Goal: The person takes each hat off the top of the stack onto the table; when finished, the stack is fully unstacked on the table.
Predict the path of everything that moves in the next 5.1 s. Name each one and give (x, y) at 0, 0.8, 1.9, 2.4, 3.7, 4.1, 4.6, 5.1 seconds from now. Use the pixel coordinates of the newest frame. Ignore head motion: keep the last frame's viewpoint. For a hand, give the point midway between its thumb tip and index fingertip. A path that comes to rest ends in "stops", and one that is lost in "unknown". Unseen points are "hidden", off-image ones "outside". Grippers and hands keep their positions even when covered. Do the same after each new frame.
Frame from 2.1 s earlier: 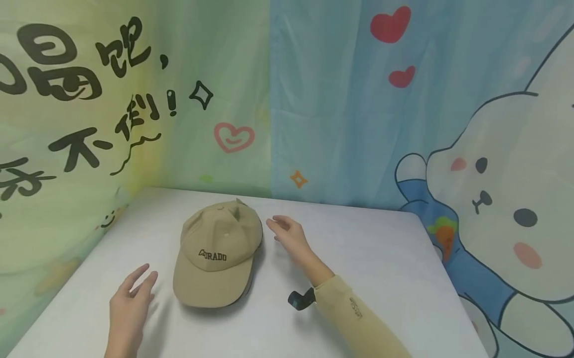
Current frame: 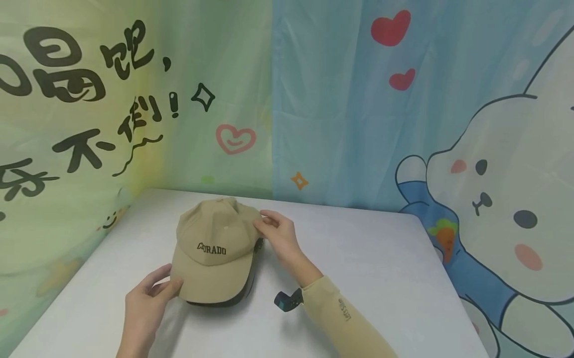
beige COLORADO cap: (216, 249) (236, 233) (313, 238) (333, 246) (378, 266) (381, 271) (379, 273) (382, 277)
left hand: (188, 266) (207, 251) (282, 252) (304, 256) (351, 284) (357, 288) (356, 290) (360, 296)
right hand: (265, 215) (289, 200) (362, 213) (383, 222) (425, 242) (427, 247) (422, 250) (424, 253)

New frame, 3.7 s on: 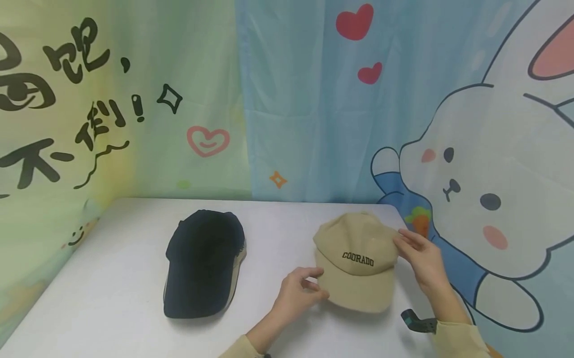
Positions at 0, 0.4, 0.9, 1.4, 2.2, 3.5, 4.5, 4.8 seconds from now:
beige COLORADO cap: (357, 260) (360, 264) (359, 266) (362, 270) (362, 272) stops
left hand: (332, 279) (338, 283) (338, 285) (342, 290) (342, 292) stops
right hand: (400, 232) (403, 236) (399, 239) (401, 243) (400, 246) (398, 251) stops

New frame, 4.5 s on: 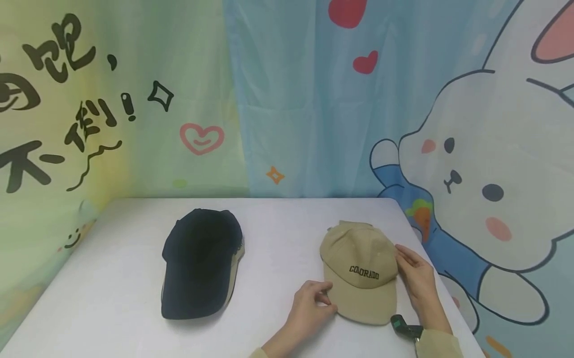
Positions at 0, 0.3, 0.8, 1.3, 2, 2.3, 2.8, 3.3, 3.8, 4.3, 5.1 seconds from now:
left hand: (340, 292) (339, 292) (340, 292) (339, 292) (339, 293) (339, 294) (338, 289) (322, 259) (289, 236) (233, 226) (166, 273)
right hand: (399, 246) (399, 246) (398, 246) (397, 246) (397, 247) (397, 247) (403, 246) (405, 230) (368, 217) (305, 213) (248, 229)

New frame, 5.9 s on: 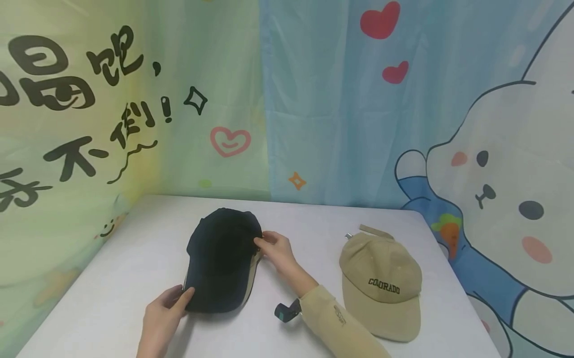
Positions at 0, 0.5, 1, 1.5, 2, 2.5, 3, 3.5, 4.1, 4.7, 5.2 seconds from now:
black baseball cap: (222, 260) (222, 259) (222, 258) (221, 257) (222, 256) (219, 254) (219, 252) (222, 243) (248, 233) (283, 234) (303, 247)
left hand: (197, 282) (199, 284) (200, 284) (201, 282) (201, 281) (199, 281) (199, 279) (203, 270) (226, 260) (259, 261) (279, 271)
right hand: (266, 234) (265, 233) (266, 233) (265, 232) (266, 228) (264, 225) (265, 222) (270, 212) (297, 205) (331, 208) (349, 223)

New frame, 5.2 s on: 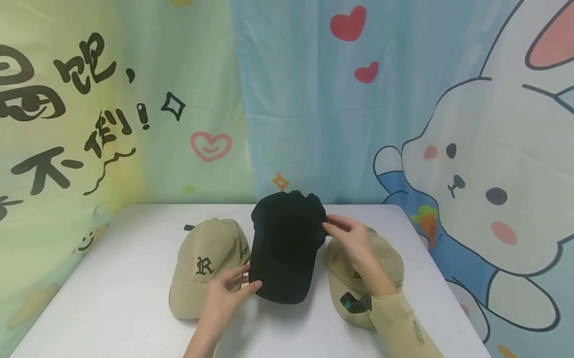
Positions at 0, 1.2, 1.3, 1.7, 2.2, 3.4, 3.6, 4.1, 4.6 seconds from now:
black baseball cap: (286, 246) (288, 260) (288, 260) (285, 259) (282, 259) (289, 264) (290, 264) (292, 265) (297, 266)
left hand: (264, 270) (269, 282) (268, 283) (266, 283) (262, 282) (272, 291) (273, 292) (275, 293) (281, 295)
right hand: (331, 219) (330, 236) (330, 237) (328, 238) (325, 241) (330, 241) (332, 242) (333, 243) (338, 243)

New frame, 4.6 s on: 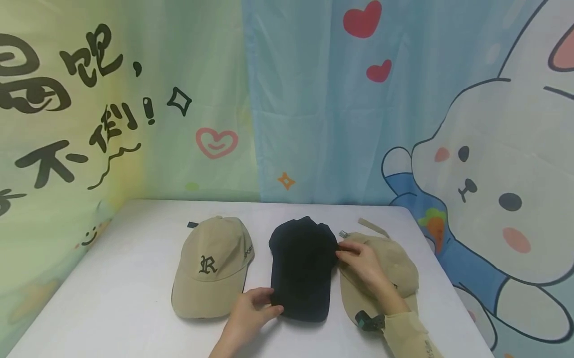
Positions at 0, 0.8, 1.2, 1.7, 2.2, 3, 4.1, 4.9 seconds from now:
black baseball cap: (302, 267) (315, 269) stops
beige cap with letter R: (212, 266) (212, 266) (212, 266) (212, 266) (212, 266) (211, 266) (186, 268) (184, 261)
left hand: (285, 297) (299, 298) (301, 298) (301, 298) (243, 277) (182, 294) (165, 297) (162, 292)
right hand: (344, 245) (354, 246) (356, 246) (359, 241) (308, 208) (255, 233) (230, 244) (230, 236)

